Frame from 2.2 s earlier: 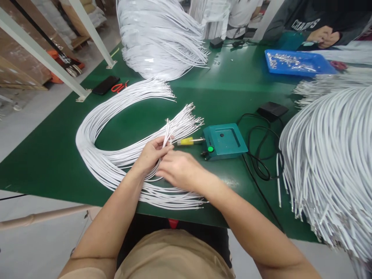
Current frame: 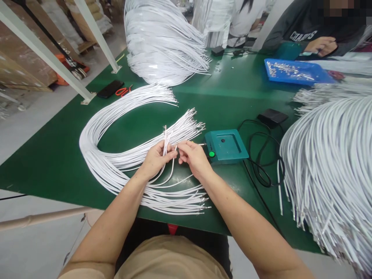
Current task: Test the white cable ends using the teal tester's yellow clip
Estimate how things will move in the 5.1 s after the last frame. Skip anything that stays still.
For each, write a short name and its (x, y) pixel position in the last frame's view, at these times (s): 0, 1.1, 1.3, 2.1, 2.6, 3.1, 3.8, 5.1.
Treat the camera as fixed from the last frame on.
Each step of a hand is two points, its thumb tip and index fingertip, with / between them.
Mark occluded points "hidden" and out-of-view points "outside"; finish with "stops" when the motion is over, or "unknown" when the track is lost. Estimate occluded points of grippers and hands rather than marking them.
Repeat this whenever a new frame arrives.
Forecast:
left hand: (177, 152)/(170, 152) (176, 152)/(176, 140) (174, 153)/(177, 142) (178, 152)/(178, 141) (179, 152)/(179, 143) (176, 154)/(174, 140) (175, 150)/(176, 147) (176, 150)/(166, 152)
right hand: (178, 145)/(180, 150) (177, 145)/(177, 150) (178, 146)/(177, 153) (194, 145)/(190, 146) (195, 141)/(195, 138) (174, 153)/(175, 153) (177, 144)/(177, 148) (177, 144)/(181, 151)

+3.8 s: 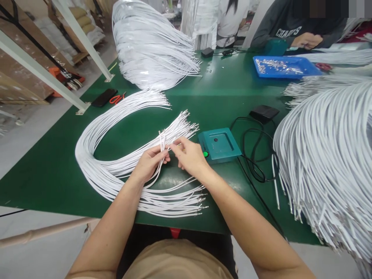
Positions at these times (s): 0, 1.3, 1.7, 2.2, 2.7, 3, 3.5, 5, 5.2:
left hand: (168, 153)/(170, 150) (169, 153)/(159, 156) (169, 155)/(160, 156) (168, 154)/(168, 143) (167, 152)/(169, 141) (172, 153)/(171, 142) (174, 155)/(174, 146) (171, 156)/(171, 152) (171, 156)/(165, 155)
right hand: (170, 147)/(170, 151) (169, 147)/(174, 153) (167, 147)/(169, 150) (172, 147)/(172, 153) (172, 148)/(172, 147) (186, 147)/(185, 148) (187, 147)/(185, 149) (172, 144)/(174, 144) (169, 146)/(174, 149)

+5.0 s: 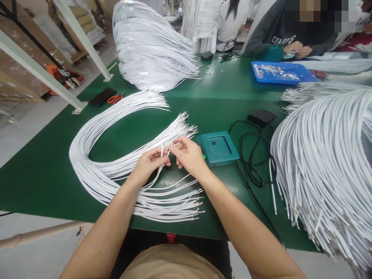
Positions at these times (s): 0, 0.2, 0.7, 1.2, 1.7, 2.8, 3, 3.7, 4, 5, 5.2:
left hand: (168, 158)/(168, 155) (168, 158)/(163, 157) (168, 156)/(161, 155) (168, 156)/(163, 154) (168, 156)/(162, 154) (164, 154)/(158, 155) (164, 154)/(162, 143) (166, 155)/(168, 145) (170, 156)/(169, 145) (172, 157)/(171, 149) (170, 156)/(168, 147)
right hand: (169, 146)/(172, 146) (167, 149)/(171, 151) (167, 146)/(167, 151) (168, 148)/(169, 152) (168, 148)/(170, 153) (163, 147)/(163, 150) (164, 147)/(164, 151) (168, 151)/(169, 154) (182, 147)/(182, 150) (193, 140)/(195, 132) (192, 140)/(193, 133)

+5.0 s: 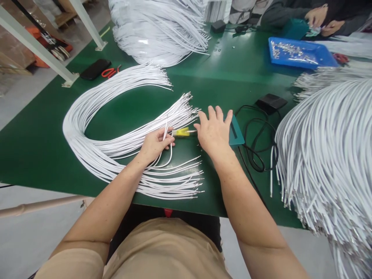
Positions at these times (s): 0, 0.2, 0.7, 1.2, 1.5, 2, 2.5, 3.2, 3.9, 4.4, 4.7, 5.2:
left hand: (175, 139)/(174, 130) (173, 137)/(170, 128) (171, 137)/(169, 131) (167, 134)/(168, 129) (171, 138)/(162, 134) (171, 137)/(162, 134) (172, 138)/(164, 135) (169, 138)/(171, 125) (168, 135)/(170, 128) (175, 137)/(173, 126) (175, 139)/(172, 128) (175, 141)/(173, 130)
right hand: (199, 122)/(201, 113) (197, 122)/(199, 114) (157, 169)/(156, 170) (168, 137)/(168, 142) (164, 132)/(170, 132) (171, 128)/(171, 134) (171, 128)/(168, 128) (171, 130)/(170, 136) (171, 131)/(170, 136) (191, 132)/(189, 134) (193, 130)/(189, 133) (197, 123)/(198, 116)

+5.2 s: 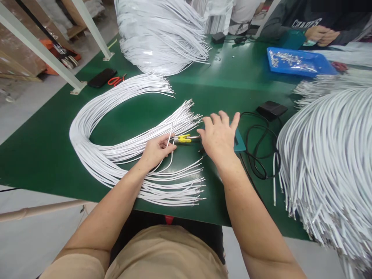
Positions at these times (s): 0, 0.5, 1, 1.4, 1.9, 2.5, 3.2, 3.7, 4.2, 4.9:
left hand: (176, 147)/(175, 136) (173, 147)/(170, 133) (168, 138)/(174, 138) (177, 148)/(177, 145) (175, 142)/(175, 143) (173, 143)/(174, 145) (173, 141)/(173, 144) (171, 142)/(170, 133) (172, 142)/(174, 129) (177, 146)/(175, 135)
right hand: (199, 130)/(200, 123) (158, 160)/(161, 161) (159, 169)/(164, 173) (175, 133)/(177, 135) (174, 131)/(174, 136) (175, 134)/(173, 134) (174, 130)/(173, 136) (177, 134)/(174, 140) (188, 134)/(187, 136) (193, 137)/(188, 138)

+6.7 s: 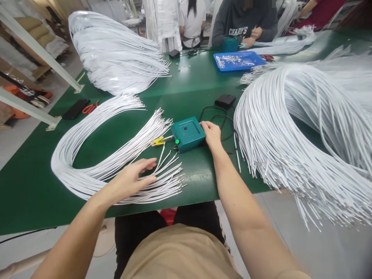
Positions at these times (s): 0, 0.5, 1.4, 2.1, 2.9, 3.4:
handful of white cables: (162, 155) (162, 155) (151, 154) (145, 158) (151, 154) (153, 154)
left hand: (154, 177)/(157, 159) (125, 204)/(125, 185) (151, 151)/(147, 138) (145, 152)/(146, 141) (152, 146)/(150, 137) (152, 148)/(151, 139)
right hand: (203, 122)/(198, 126) (203, 122)/(198, 125) (167, 132)/(160, 133) (145, 146)/(144, 150) (163, 141)/(161, 139) (163, 138)/(164, 141)

